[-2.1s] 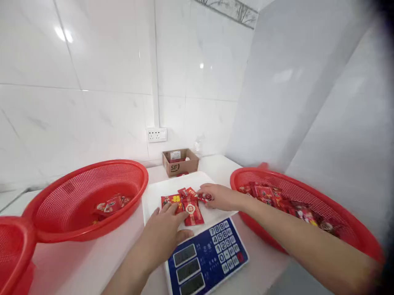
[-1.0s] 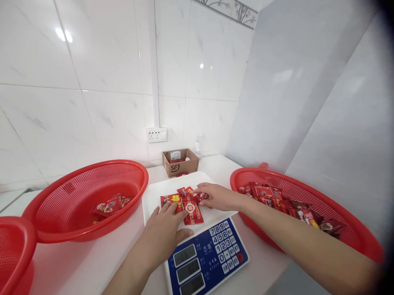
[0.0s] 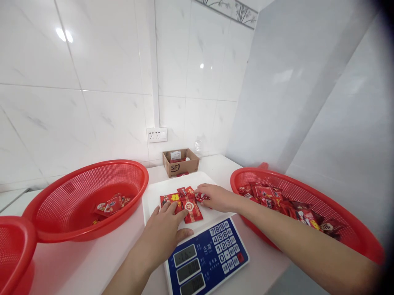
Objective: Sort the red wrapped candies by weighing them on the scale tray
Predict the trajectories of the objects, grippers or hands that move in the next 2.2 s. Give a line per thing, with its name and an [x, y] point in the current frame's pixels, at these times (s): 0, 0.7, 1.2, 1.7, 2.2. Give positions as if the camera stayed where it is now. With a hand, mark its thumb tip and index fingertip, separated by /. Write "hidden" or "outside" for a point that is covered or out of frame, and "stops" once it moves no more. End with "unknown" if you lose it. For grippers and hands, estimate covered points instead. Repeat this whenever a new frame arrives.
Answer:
right hand: [203, 203]/[192, 195] [198, 201]/[189, 190] [196, 200]/[188, 192] [194, 194]/[194, 197] [193, 193]/[188, 189]

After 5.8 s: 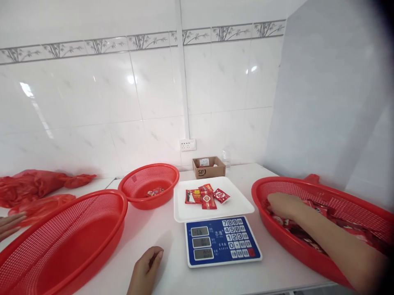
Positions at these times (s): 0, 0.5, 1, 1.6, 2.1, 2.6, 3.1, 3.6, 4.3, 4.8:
red plastic colander basket: [62, 244] [62, 244] [62, 244] [127, 236] [142, 208] [154, 186] [164, 169] [163, 174] [177, 166] [177, 166]

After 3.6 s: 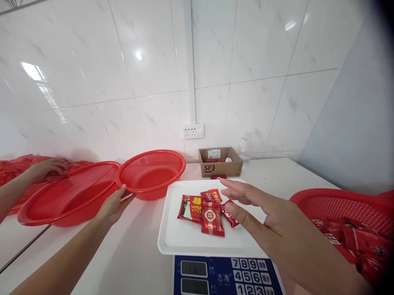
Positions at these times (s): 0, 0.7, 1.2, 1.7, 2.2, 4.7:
red and yellow candy packet: [191, 208] [191, 208] [192, 203] [174, 191] [161, 182] [161, 182]
small red and orange candy packet: [211, 196] [211, 196] [211, 196] [211, 196] [219, 196] hidden
left hand: [127, 187]/[131, 186] [164, 202]/[158, 212] [192, 216]/[203, 207] [187, 188]/[185, 173] [237, 219]/[225, 201] unknown
right hand: [231, 204]/[220, 180] [230, 201]/[221, 179] [233, 201]/[223, 178] [245, 193]/[235, 174] [248, 195]/[236, 174] [247, 199]/[231, 177]

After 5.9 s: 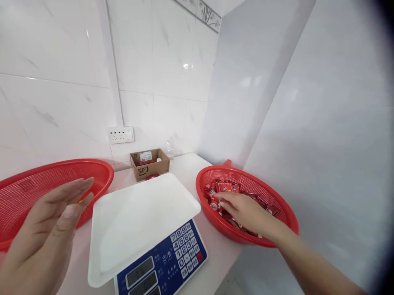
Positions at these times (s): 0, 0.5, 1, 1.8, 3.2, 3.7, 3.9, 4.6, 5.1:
dark red candy packet: hidden hidden hidden [156, 206] [133, 213] [133, 213] [132, 213] [108, 227] [108, 227]
red candy packet with round emblem: hidden hidden hidden hidden [145, 221] [145, 221] [145, 221] [139, 227] [135, 234]
small red packet with white label: hidden hidden hidden hidden hidden hidden hidden [197, 172] [147, 207]

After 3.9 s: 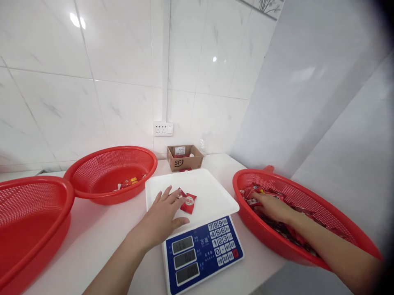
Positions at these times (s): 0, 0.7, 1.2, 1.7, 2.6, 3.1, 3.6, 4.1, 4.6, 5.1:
dark red candy packet: [180, 193] [170, 197] stops
red candy packet with round emblem: [189, 202] [188, 206] [185, 210] [183, 212] [181, 215] stops
small red packet with white label: hidden [243, 169] [193, 192] stops
long red candy packet: hidden hidden hidden hidden hidden hidden hidden [249, 195] [210, 181] [183, 191]
left hand: [189, 220]/[189, 198] [200, 237]/[194, 211] [195, 240]/[193, 210] [194, 240]/[193, 212] [191, 230]/[189, 217] [191, 230]/[189, 216] [190, 230]/[189, 215] [190, 230]/[189, 216] [190, 229]/[191, 216] [184, 227]/[187, 209]

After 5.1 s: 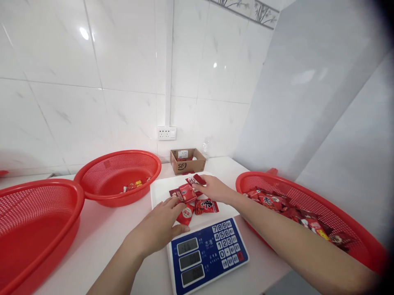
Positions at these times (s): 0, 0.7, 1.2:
right hand: [193, 184]/[192, 186] [211, 195]/[201, 186] [213, 213]/[204, 201]

